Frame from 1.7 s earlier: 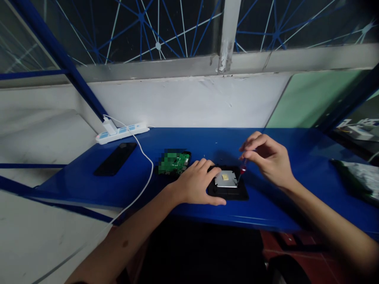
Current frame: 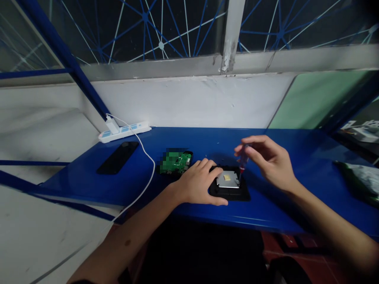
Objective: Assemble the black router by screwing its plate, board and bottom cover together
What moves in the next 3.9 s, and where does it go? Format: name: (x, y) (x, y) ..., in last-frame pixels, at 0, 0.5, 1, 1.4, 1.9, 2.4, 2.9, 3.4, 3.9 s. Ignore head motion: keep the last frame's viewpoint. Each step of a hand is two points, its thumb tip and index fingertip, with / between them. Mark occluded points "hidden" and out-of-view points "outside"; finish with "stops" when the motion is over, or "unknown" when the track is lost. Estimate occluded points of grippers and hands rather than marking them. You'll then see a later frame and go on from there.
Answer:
screwdriver with clear and red handle: (243, 165) (244, 165) (245, 165) (245, 165) (244, 165) (245, 167) (244, 165) (246, 155) (235, 149)
left hand: (228, 207)/(223, 173) (228, 207)/(223, 173) (228, 207)/(223, 172) (227, 207)/(223, 173) (227, 207)/(223, 173) (227, 206)/(223, 172) (227, 207)/(223, 173) (227, 207)/(223, 173) (229, 199)/(222, 166)
right hand: (247, 150)/(243, 144) (247, 150)/(243, 144) (248, 152)/(246, 151) (251, 148)/(244, 143) (248, 148)/(244, 142) (242, 155)/(243, 150) (244, 152)/(239, 147) (258, 140)/(253, 133) (247, 141)/(246, 138)

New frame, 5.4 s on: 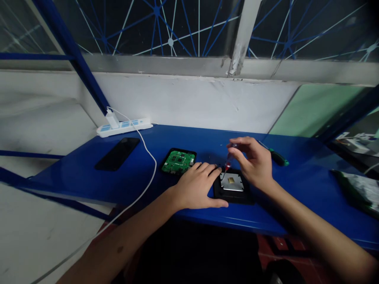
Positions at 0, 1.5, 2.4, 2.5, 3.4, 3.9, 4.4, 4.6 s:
right hand: (229, 150)/(230, 143) (226, 155)/(228, 147) (226, 160)/(225, 152) (226, 160)/(227, 153) (233, 152)/(234, 147) (230, 155)/(229, 150) (230, 159)/(227, 150) (228, 160)/(227, 152)

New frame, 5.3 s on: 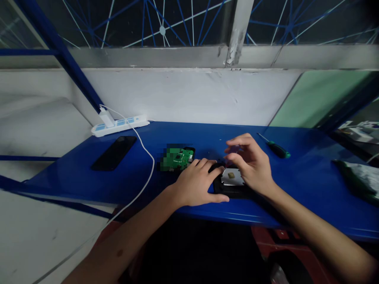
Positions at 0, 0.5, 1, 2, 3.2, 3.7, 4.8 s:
screwdriver with clear and red handle: (227, 162) (228, 159) (227, 160) (229, 160) (231, 158) (230, 161) (240, 153)
right hand: (227, 155)/(226, 145) (233, 151)/(228, 143) (231, 150)/(230, 143) (234, 149)/(228, 138) (242, 145)/(230, 137) (231, 151)/(228, 143) (249, 139)/(248, 129)

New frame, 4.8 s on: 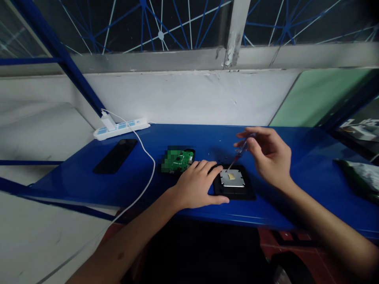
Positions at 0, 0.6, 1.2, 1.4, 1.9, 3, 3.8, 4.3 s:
screwdriver with clear and red handle: (239, 154) (240, 144) (251, 141) (253, 147) (255, 167) hidden (253, 161) (253, 161)
silver metal plate with yellow pad: (232, 177) (232, 177) (232, 177) (232, 177) (232, 177) (232, 175) (236, 160) (233, 157)
left hand: (229, 202)/(223, 168) (231, 192)/(222, 166) (230, 166)/(224, 159) (227, 166)/(223, 158) (233, 192)/(227, 174) (229, 185)/(225, 172) (233, 173)/(232, 152) (231, 169)/(231, 149)
right hand: (247, 140)/(246, 130) (250, 133)/(249, 129) (261, 127)/(261, 121) (259, 128)/(256, 124) (241, 147)/(242, 149) (236, 189)/(232, 170) (239, 173)/(239, 151) (239, 172)/(238, 148)

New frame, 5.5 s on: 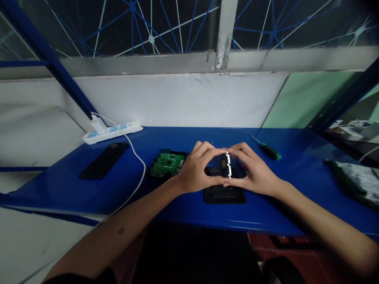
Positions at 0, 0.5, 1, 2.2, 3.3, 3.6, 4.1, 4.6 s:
silver metal plate with yellow pad: (227, 165) (222, 164) (222, 160) (221, 169) (222, 165) (221, 162) (222, 165) (222, 178)
left hand: (234, 183)/(227, 154) (224, 178)/(222, 154) (218, 170)/(217, 151) (222, 176)/(220, 158) (229, 181)/(222, 157) (219, 173)/(218, 153) (221, 177)/(218, 159) (221, 189)/(216, 173)
right hand: (225, 186)/(223, 150) (225, 175)/(223, 155) (228, 172)/(226, 150) (225, 181)/(224, 158) (227, 176)/(225, 157) (230, 173)/(228, 153) (231, 173)/(229, 157) (232, 159)/(231, 154)

